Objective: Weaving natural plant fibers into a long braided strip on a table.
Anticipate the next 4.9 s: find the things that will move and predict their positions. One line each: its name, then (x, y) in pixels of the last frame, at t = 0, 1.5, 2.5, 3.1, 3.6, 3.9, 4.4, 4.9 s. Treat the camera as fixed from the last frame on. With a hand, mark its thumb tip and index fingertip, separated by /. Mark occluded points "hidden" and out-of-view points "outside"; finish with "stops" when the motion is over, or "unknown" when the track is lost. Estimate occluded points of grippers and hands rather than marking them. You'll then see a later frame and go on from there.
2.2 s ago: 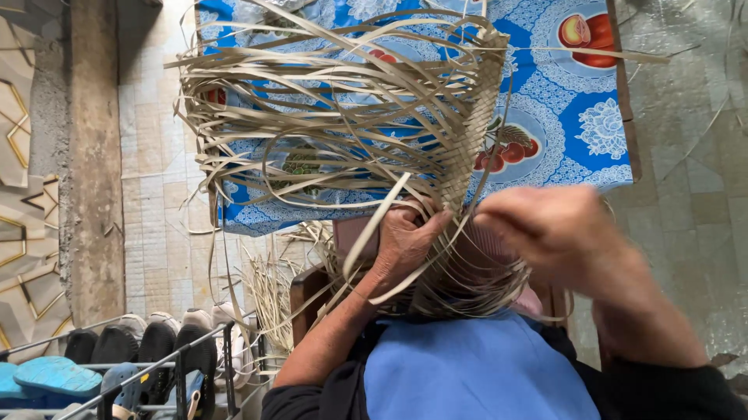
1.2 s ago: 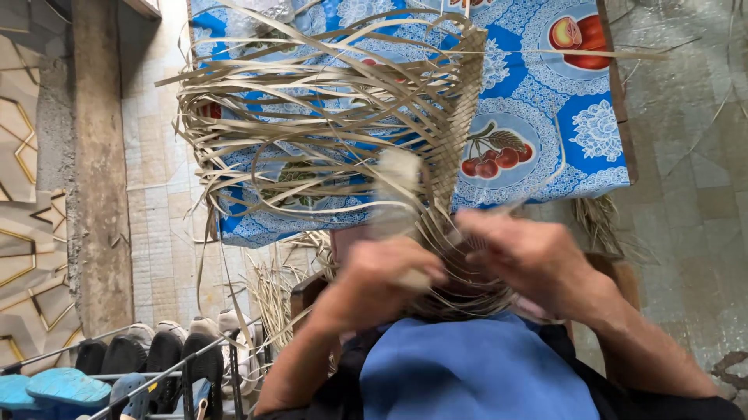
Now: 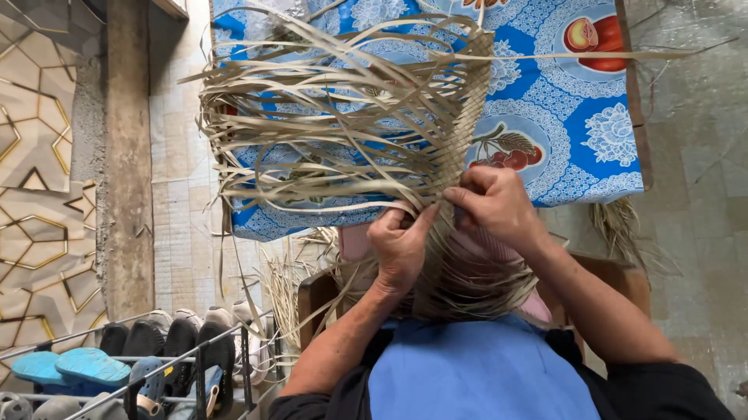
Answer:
left hand: (437, 206)/(425, 218) (207, 328)/(107, 370) (411, 224)/(409, 228) (414, 223)/(412, 227) (416, 224)/(413, 230) (415, 223)/(413, 229) (413, 221)/(410, 221) (418, 221)/(416, 225)
right hand: (446, 193)/(458, 190) (443, 195)/(437, 183) (424, 189)/(441, 185) (405, 194)/(434, 187) (408, 213)/(435, 202) (407, 215)/(433, 204) (402, 209)/(434, 197) (430, 198)/(455, 182)

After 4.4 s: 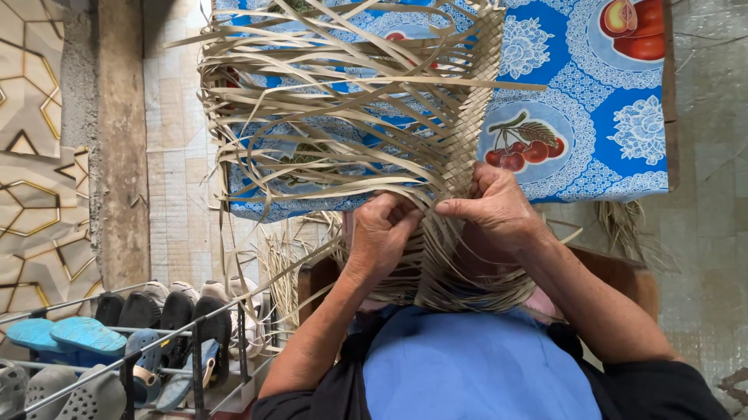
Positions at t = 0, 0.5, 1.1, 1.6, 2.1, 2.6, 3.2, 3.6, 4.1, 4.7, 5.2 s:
woven palm-leaf strip with loose strands: (457, 162) (455, 163) (455, 160) (453, 163) (455, 161) (454, 159) (449, 153) (448, 158) (448, 161) (442, 160) (440, 161)
left hand: (423, 213)/(420, 213) (428, 213)/(425, 218) (425, 206)/(432, 205) (428, 202)/(431, 208) (429, 208)/(431, 206) (432, 210)/(430, 203) (428, 205)/(429, 207) (427, 199)/(428, 199) (428, 203)/(427, 205) (430, 208)/(423, 215) (434, 204)/(428, 213)
right hand: (414, 202)/(449, 191) (444, 190)/(471, 174) (427, 233)/(429, 228) (451, 247)/(454, 247) (450, 235)/(450, 233) (455, 211)/(429, 206) (423, 187)/(414, 195) (440, 230)/(439, 226) (449, 229)/(457, 236) (448, 204)/(420, 186) (429, 196)/(430, 192)

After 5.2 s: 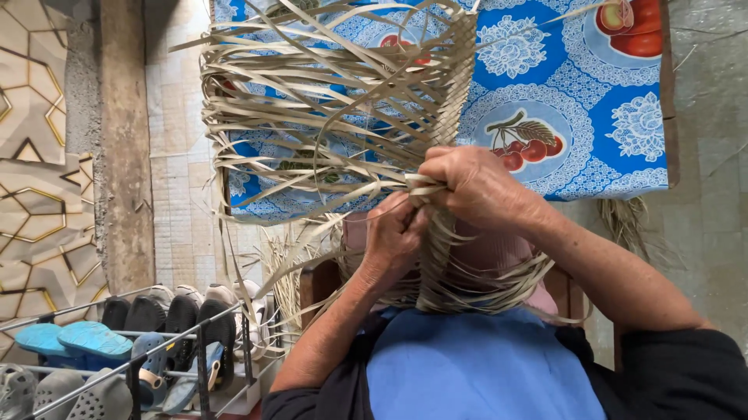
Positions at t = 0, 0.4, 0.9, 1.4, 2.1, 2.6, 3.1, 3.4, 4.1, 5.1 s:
left hand: (433, 204)/(427, 213) (425, 202)/(417, 217) (434, 200)/(432, 206) (437, 199)/(436, 195) (436, 192)/(434, 195) (438, 191)/(426, 202) (436, 200)/(436, 197) (439, 198)/(434, 193) (297, 84)/(300, 77) (433, 204)/(431, 206)
right hand: (428, 195)/(428, 192) (442, 203)/(448, 209) (470, 202)/(475, 196) (457, 211)/(466, 230) (445, 178)/(435, 173) (434, 174)/(447, 179) (557, 153)/(595, 142) (496, 302)/(487, 275) (504, 264)/(507, 267) (449, 174)/(464, 159)

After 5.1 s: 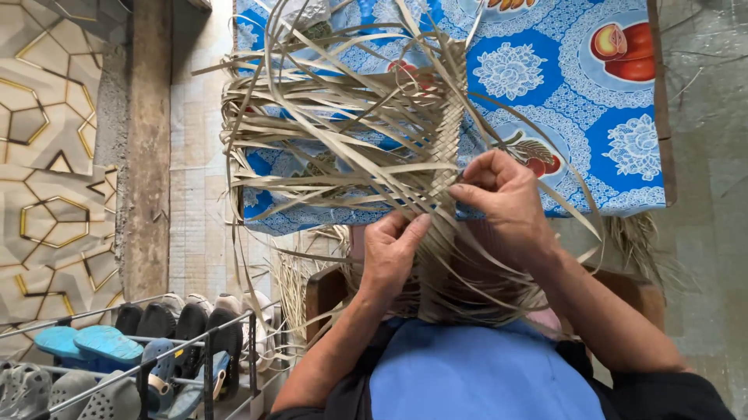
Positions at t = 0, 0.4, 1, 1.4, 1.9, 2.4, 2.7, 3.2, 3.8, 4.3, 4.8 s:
woven palm-leaf strip with loose strands: (439, 175) (440, 176) (441, 174) (435, 174) (435, 174) (436, 173) (431, 174) (427, 178) (469, 173) (479, 168) (476, 174)
left hand: (434, 215)/(432, 217) (437, 205)/(426, 214) (439, 199)/(425, 205) (435, 193)/(419, 185) (420, 227)/(406, 205) (305, 302)/(293, 282) (107, 408)/(53, 366) (423, 268)/(385, 266) (439, 235)/(438, 243) (470, 313)/(441, 263) (430, 210)/(424, 209)
right hand: (450, 188)/(465, 173) (449, 185)/(457, 177) (450, 185)/(448, 179) (431, 199)/(430, 191) (444, 198)/(443, 193) (440, 202)/(435, 208) (442, 204)/(434, 208) (426, 152)/(425, 147) (538, 82)/(537, 72) (483, 178)/(500, 192) (467, 192)/(481, 186)

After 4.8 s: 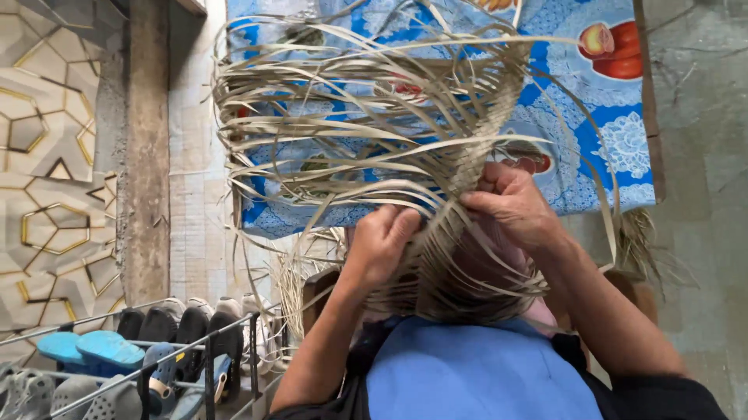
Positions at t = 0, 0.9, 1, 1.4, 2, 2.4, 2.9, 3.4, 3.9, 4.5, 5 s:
woven palm-leaf strip with loose strands: (460, 175) (491, 178) (481, 180) (481, 169) (474, 170) (472, 170) (473, 172) stops
left hand: (416, 212)/(412, 211) outside (321, 19)/outside (442, 202)/(415, 204) (441, 212)/(436, 211) (436, 214)/(435, 211) (439, 218)/(440, 214) (440, 215)/(441, 211) (442, 217)/(446, 213) (443, 208)/(441, 214) (433, 214)/(438, 211)
right hand: (452, 194)/(466, 187) (482, 205)/(509, 212) (478, 200)/(496, 199) (467, 186)/(495, 192) (470, 187)/(494, 194) (460, 181)/(481, 182) (437, 202)/(456, 191) (463, 188)/(475, 191) (439, 201)/(453, 184) (431, 195)/(453, 185) (432, 196)/(454, 185)

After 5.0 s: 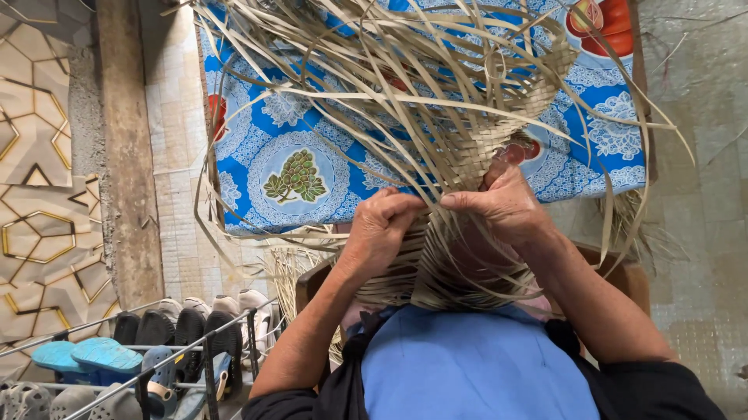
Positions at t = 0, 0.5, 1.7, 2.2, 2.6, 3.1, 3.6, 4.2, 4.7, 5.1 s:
left hand: (420, 210)/(426, 207) (435, 213)/(429, 214) (423, 208)/(427, 208) (429, 212)/(431, 209) (436, 216)/(433, 208) (429, 204)/(427, 210) (426, 197)/(425, 210) (434, 203)/(429, 208) (437, 202)/(431, 205) (432, 195)/(433, 201)
right hand: (417, 194)/(439, 182) (410, 197)/(431, 179) (435, 252)/(449, 256) (448, 236)/(450, 232) (451, 208)/(438, 201) (458, 196)/(442, 171) (448, 223)/(448, 221) (454, 235)/(455, 233) (449, 206)/(440, 211) (453, 177)/(453, 189)

